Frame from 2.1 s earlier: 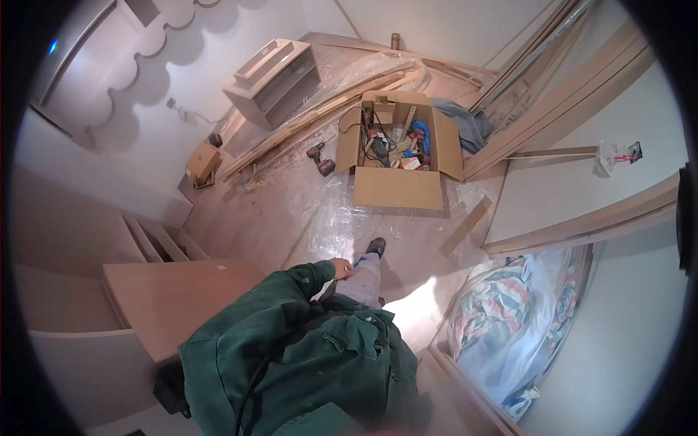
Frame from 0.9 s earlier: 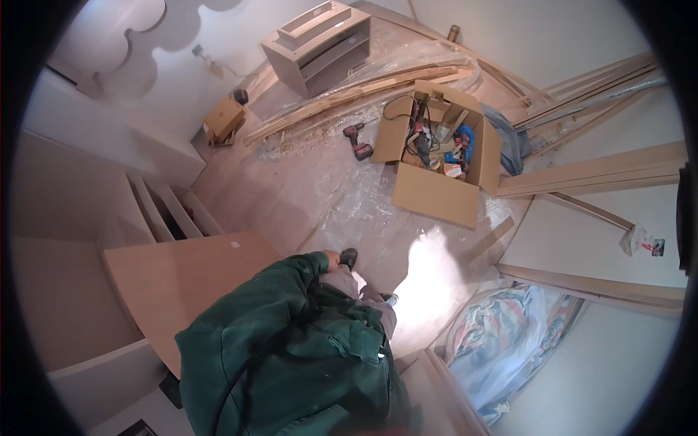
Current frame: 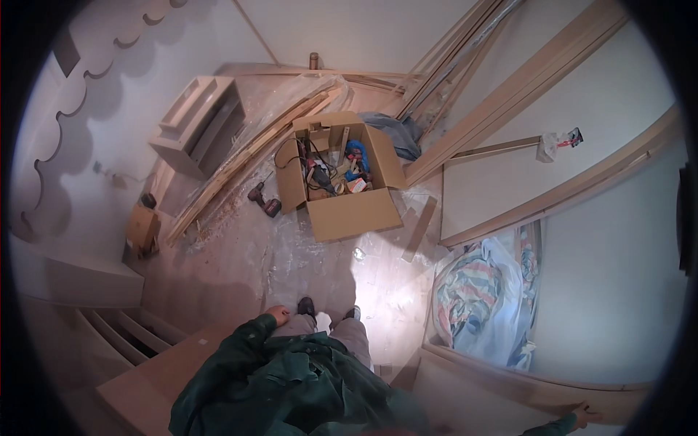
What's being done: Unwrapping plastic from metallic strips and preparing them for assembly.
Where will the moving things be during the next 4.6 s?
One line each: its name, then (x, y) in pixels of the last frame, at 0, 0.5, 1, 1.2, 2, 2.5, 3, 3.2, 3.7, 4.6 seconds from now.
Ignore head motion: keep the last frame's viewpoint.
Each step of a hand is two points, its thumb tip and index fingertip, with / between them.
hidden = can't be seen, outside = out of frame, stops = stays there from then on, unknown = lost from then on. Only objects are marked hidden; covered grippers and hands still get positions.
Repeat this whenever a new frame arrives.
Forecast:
flat wooden trim board: (529, 390) (527, 390) (526, 390) (525, 389) (524, 386) (542, 368) (559, 243) (557, 204) (548, 174) (562, 179)
left hand: (289, 316)/(288, 314) (291, 316)/(290, 312) (291, 315)/(290, 310) (292, 315)/(290, 310) (315, 294)/(314, 290) (333, 276)/(333, 273) (321, 278)/(317, 277) (337, 254)/(334, 253) (354, 207)/(351, 206) (372, 193)/(369, 193)
right hand: (590, 401)/(602, 412) (589, 401)/(600, 413) (589, 402)/(599, 415) (589, 402)/(600, 414) (574, 406)/(574, 417) (582, 359)/(579, 361) (594, 225)/(590, 231) (581, 190)/(577, 196) (563, 158)/(560, 166) (565, 171)/(564, 175)

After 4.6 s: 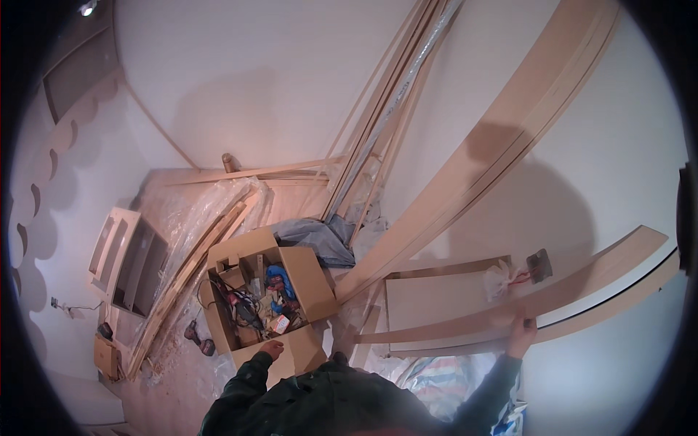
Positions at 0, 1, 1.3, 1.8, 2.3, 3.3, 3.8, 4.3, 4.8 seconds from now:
long silver metal strip: (393, 107) (393, 107) (393, 107) (393, 107) (393, 107) (393, 107) (393, 107) (393, 107) (383, 135)
clear plastic wrap: (412, 74) (412, 74) (412, 74) (412, 74) (412, 74) (412, 74) (412, 74) (412, 74) (406, 118)
left hand: (284, 349)/(283, 346) (272, 366)/(271, 363) (275, 364)/(273, 362) (292, 376)/(288, 373) (301, 390)/(298, 388) (301, 377)/(298, 375) (287, 383)/(286, 381) (273, 360)/(273, 361) (268, 316)/(266, 318)
right hand: (523, 307)/(521, 308) (445, 288)/(448, 286) (382, 304)/(387, 301) (391, 296)/(397, 291) (399, 324)/(402, 322) (414, 328)/(417, 334) (375, 296)/(380, 305) (370, 164)/(372, 168) (422, 100)/(431, 95)

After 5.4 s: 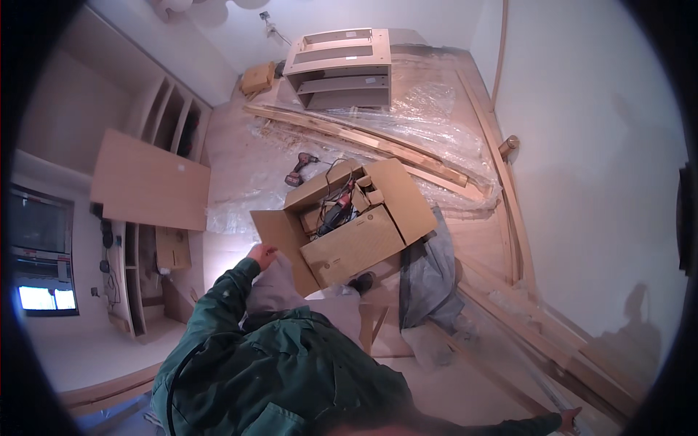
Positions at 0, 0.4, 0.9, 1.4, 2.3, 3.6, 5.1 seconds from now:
long silver metal strip: (529, 371) (516, 389) (465, 401) (278, 339) (136, 223) (132, 215) (145, 215)
clear plastic wrap: (548, 392) (530, 418) outside (233, 319) (138, 191) (140, 193) (161, 219)
black pen: hidden hidden hidden hidden hidden (134, 209) (150, 210)
left hand: (275, 255)/(275, 250) (276, 249)/(277, 243) (298, 256)/(301, 249) (286, 258)/(289, 251) (135, 226)/(143, 211) (168, 214)/(181, 203) (112, 204)/(120, 191)
right hand: (584, 412)/(581, 420) (571, 417)/(562, 428) (548, 422)/(544, 427) (551, 359)/(559, 370) (326, 273)/(332, 261) (138, 206)/(127, 201) (151, 214)/(146, 207)

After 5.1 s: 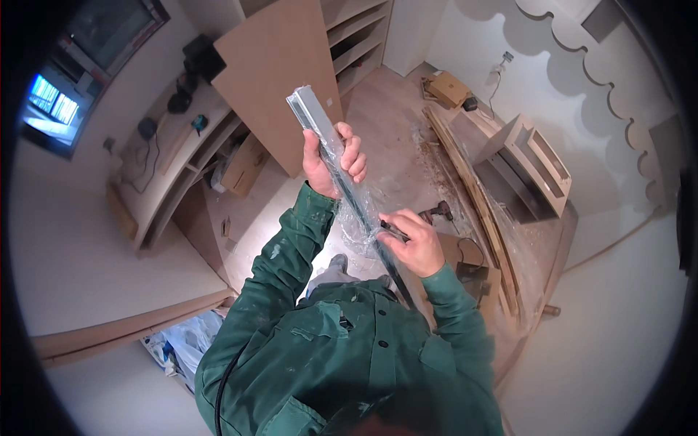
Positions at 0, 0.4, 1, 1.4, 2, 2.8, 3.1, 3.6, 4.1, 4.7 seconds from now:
long silver metal strip: (365, 218) (376, 206) (414, 179) (450, 192) (460, 168) (429, 247) (408, 257) (428, 267) stops
clear plastic wrap: (358, 220) (364, 212) (399, 178) (430, 181) (440, 159) (399, 208) (380, 212) (394, 210) (392, 207) (392, 199)
black pen: (394, 230) (400, 237) (415, 201) (438, 229) (460, 215) (391, 235) (382, 237) (393, 220) (360, 283) (391, 212)
left hand: (303, 130)/(350, 134) (316, 127)/(358, 126) (400, 115)/(400, 109) (419, 103)/(417, 100) (412, 113)/(439, 113) (384, 178)/(392, 192) (361, 186)/(367, 192) (373, 191)/(383, 185) (387, 181)/(378, 186) (376, 185)/(385, 192)
right hand: (389, 234)/(385, 215) (394, 236)/(398, 232) (411, 204)/(418, 208) (429, 225)/(433, 229) (449, 203)/(440, 205) (388, 219)/(380, 222) (379, 222)/(373, 230) (388, 213)/(385, 221) (353, 277)/(350, 280) (391, 202)/(380, 203)

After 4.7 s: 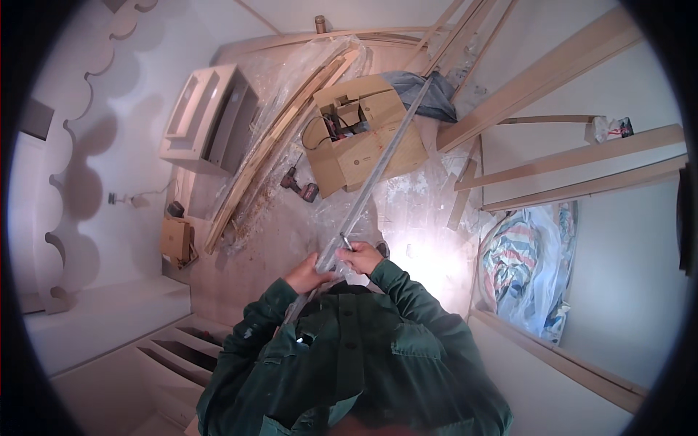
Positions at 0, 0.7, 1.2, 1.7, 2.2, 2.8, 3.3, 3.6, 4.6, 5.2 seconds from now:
long silver metal strip: (373, 180) (374, 174) (370, 186) (365, 193) (361, 197) (362, 182) (366, 165) (365, 168) (286, 229) (231, 205)
clear plastic wrap: (336, 251) (327, 251) (331, 251) (348, 273) (339, 275) (315, 281) (312, 252) (327, 246) (300, 265) (255, 247)
black pen: (347, 243) (342, 242) (342, 247) (372, 253) (352, 254) (336, 266) (328, 246) (352, 248) (333, 233) (284, 241)
left hand: (336, 274)/(334, 261) (329, 272)/(324, 257) (337, 272)/(322, 259) (332, 261)/(337, 268) (325, 256)/(329, 257) (312, 250)/(322, 263) (299, 266)/(299, 262) (289, 257)/(301, 264) (274, 295)/(266, 267) (214, 265)/(202, 255)
right hand: (339, 249)/(343, 258) (334, 249)/(337, 258) (334, 251)/(337, 261) (361, 259)/(365, 269) (340, 264)/(340, 266) (325, 274)/(336, 279) (321, 258)/(327, 263) (341, 260)/(340, 260) (326, 239)/(321, 232) (279, 249)/(273, 232)

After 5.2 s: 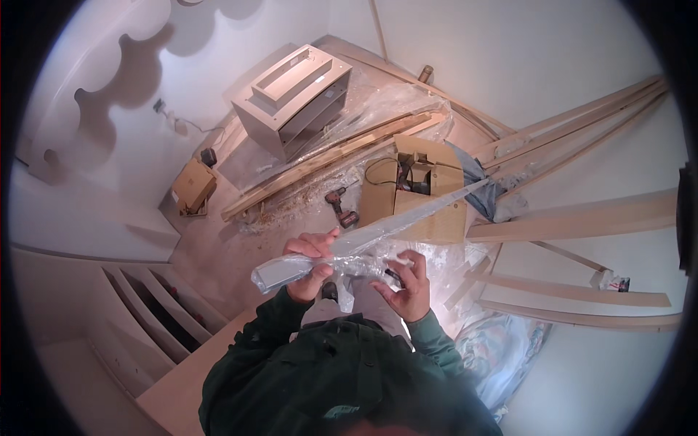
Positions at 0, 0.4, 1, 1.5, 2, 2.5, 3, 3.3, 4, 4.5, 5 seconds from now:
long silver metal strip: (387, 227) (385, 186) (339, 122) (343, 126) (345, 138) (340, 148) (342, 155) (330, 147) (353, 204) (357, 215) (355, 210)
clear plastic wrap: (358, 267) (328, 214) (301, 153) (303, 156) (287, 175) (259, 176) (261, 183) (257, 191) (248, 236) (260, 279) (250, 259)
black pen: (393, 276) (351, 226) (323, 177) (323, 172) (317, 192) (282, 191) (282, 194) (260, 224) (276, 251) (292, 301) (330, 242)
left hand: (333, 272)/(315, 252) (307, 225)/(288, 208) (268, 148)/(250, 126) (284, 164)/(285, 129) (287, 166)/(299, 130) (286, 182)/(300, 143) (285, 200)/(308, 173) (284, 189)/(294, 172) (286, 219)/(305, 217) (289, 237)/(304, 241) (269, 239)/(273, 237)
right hand: (381, 280)/(388, 263) (349, 224)/(344, 199) (322, 183)/(318, 166) (310, 167)/(327, 153) (300, 190)/(310, 179) (272, 186)/(271, 179) (267, 195)/(276, 187) (255, 220)/(252, 211) (260, 250)/(263, 246) (276, 301)/(278, 302) (323, 237)/(320, 237)

